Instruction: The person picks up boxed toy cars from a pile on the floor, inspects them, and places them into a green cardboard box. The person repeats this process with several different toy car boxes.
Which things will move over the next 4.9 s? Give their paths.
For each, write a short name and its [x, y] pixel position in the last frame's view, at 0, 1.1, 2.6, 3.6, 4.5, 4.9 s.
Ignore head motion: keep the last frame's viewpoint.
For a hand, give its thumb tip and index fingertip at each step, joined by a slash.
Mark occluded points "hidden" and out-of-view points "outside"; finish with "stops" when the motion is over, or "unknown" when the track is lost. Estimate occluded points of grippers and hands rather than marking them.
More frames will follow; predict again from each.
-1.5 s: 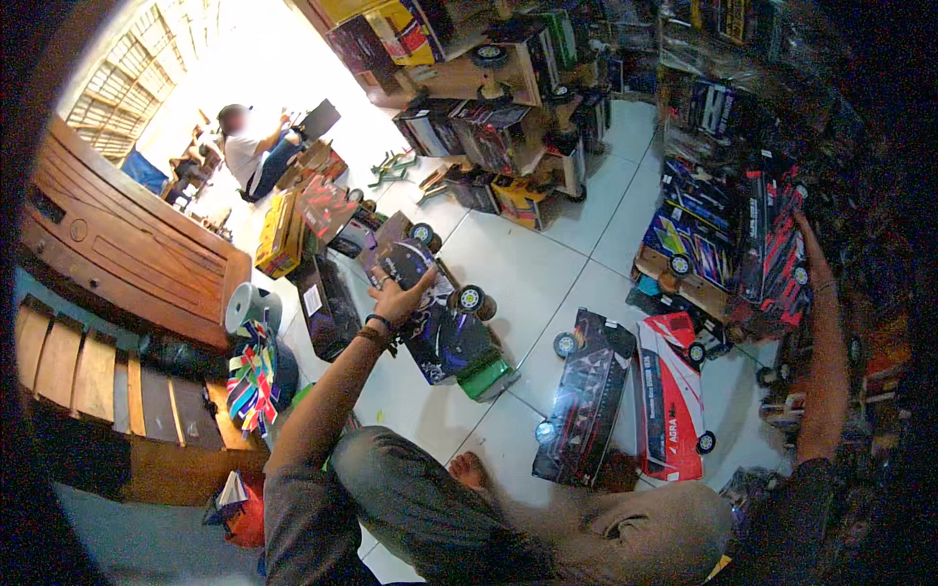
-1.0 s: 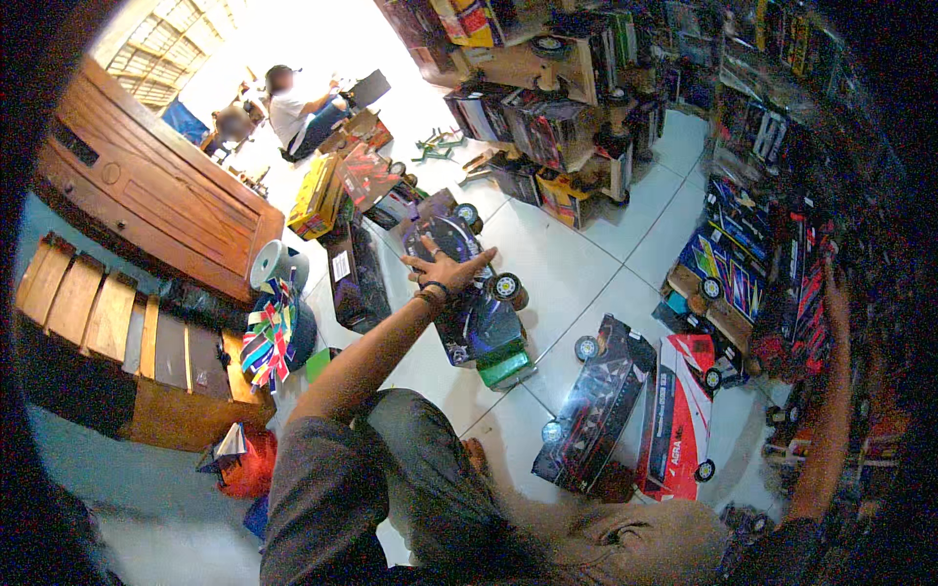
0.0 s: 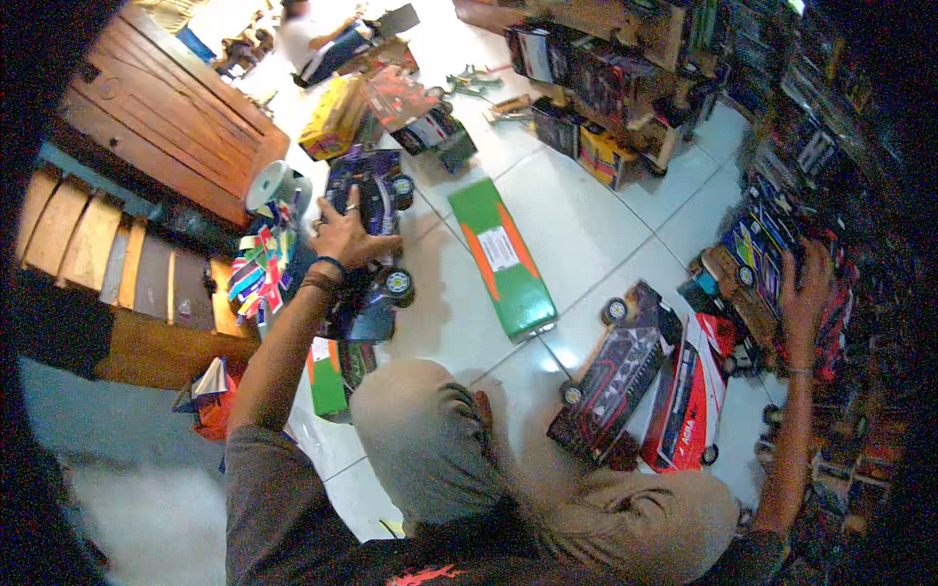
black and purple toy bus: [363, 242] [434, 263] hidden [431, 258] stops
black and grey patterned toy bus: [616, 374] [616, 374] [777, 231] [791, 269] stops
red and white Agra toy bus: [689, 396] [690, 400] [680, 393] [694, 392] [850, 223] [841, 214]
left hand: [398, 243]/[352, 186] [471, 291]/[469, 258] [785, 172]/[772, 180] [572, 321]/[586, 321] [556, 394]/[560, 391] [552, 415]/[560, 424]
right hand: [793, 256]/[808, 239] [714, 407]/[714, 419] [703, 413]/[704, 420] [723, 402]/[718, 411] [876, 194]/[873, 224] [855, 194]/[857, 226]

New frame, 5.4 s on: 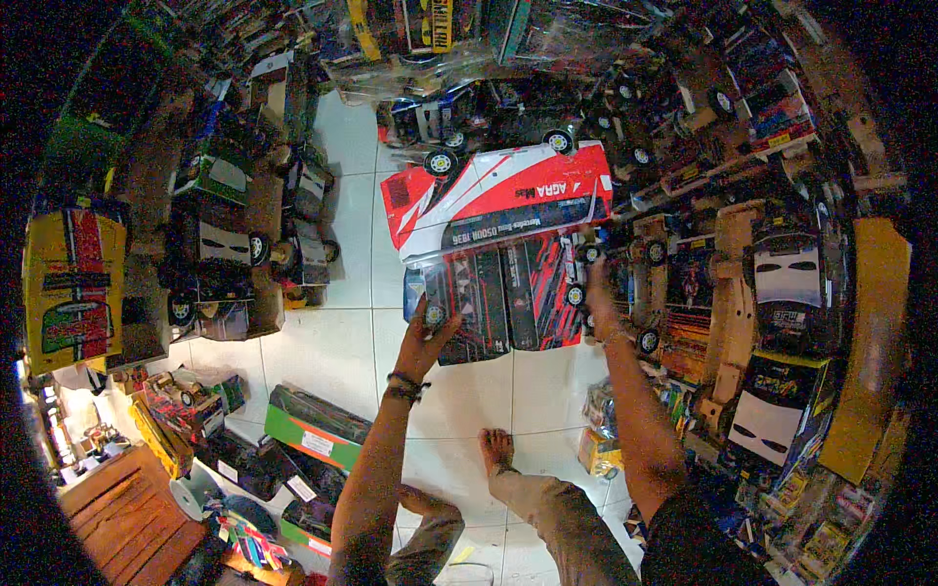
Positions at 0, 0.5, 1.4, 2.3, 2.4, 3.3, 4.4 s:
black toy bus with red stripes: [547, 293] [522, 292] [497, 368] stops
black and grey patterned toy bus: [469, 305] [446, 296] [398, 342] stops
dark blue and black toy bus: hidden hidden [80, 211] [96, 172] [97, 174] hidden outside
blue and yellow toy bus: hidden hidden [77, 121] [78, 104] [95, 98] hidden [696, 298]
left hand: [448, 321]/[424, 292] [432, 303]/[412, 280] [431, 542]/[422, 518] unknown
right hand: [618, 262]/[607, 256] [542, 299]/[547, 277] [583, 410]/[584, 414] unknown

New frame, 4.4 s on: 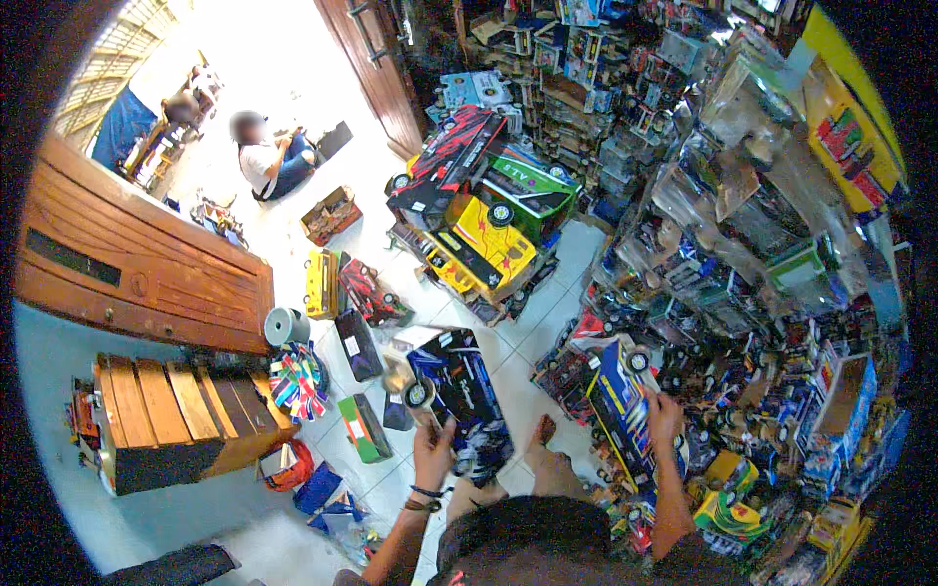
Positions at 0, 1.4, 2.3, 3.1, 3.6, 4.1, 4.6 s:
dark blue and black toy bus: [457, 398] [563, 381] [570, 372] [570, 372] [570, 372] hidden hidden
blue and yellow toy bus: [627, 410] [625, 384] [634, 376] stops
black toy bus with red stripes: [450, 158] [450, 158] [450, 158] [468, 164] [579, 265] [578, 348] [571, 342]
left hand: [453, 421]/[447, 418] [569, 409]/[567, 403] [384, 197]/[378, 197] [457, 137]/[441, 148] [545, 239]/[526, 247] [557, 331]/[554, 327] [549, 325]/[542, 318]
right hand: [651, 391]/[657, 399] [655, 394]/[642, 402] [613, 423]/[613, 427] [545, 500]/[556, 496] [554, 491]/[555, 489] [526, 555]/[518, 554] [558, 569]/[540, 564]

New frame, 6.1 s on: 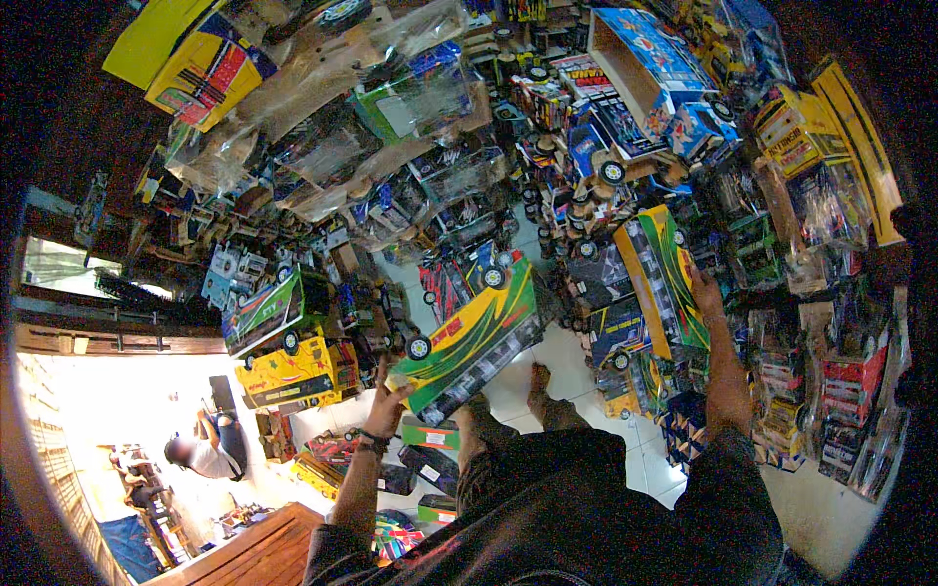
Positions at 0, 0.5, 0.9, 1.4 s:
green and yellow toy bus: [469, 340] [472, 295] [477, 285] [479, 289]
green and yellow toy bus: [664, 281] [654, 319] [551, 374] [491, 351]
left hand: [411, 388]/[384, 360] [421, 310]/[410, 288] [430, 307]/[436, 292] [429, 321]/[436, 310]
right hand: [693, 266]/[691, 276] [696, 339]/[699, 332] [591, 417]/[583, 422] [513, 367]/[507, 364]

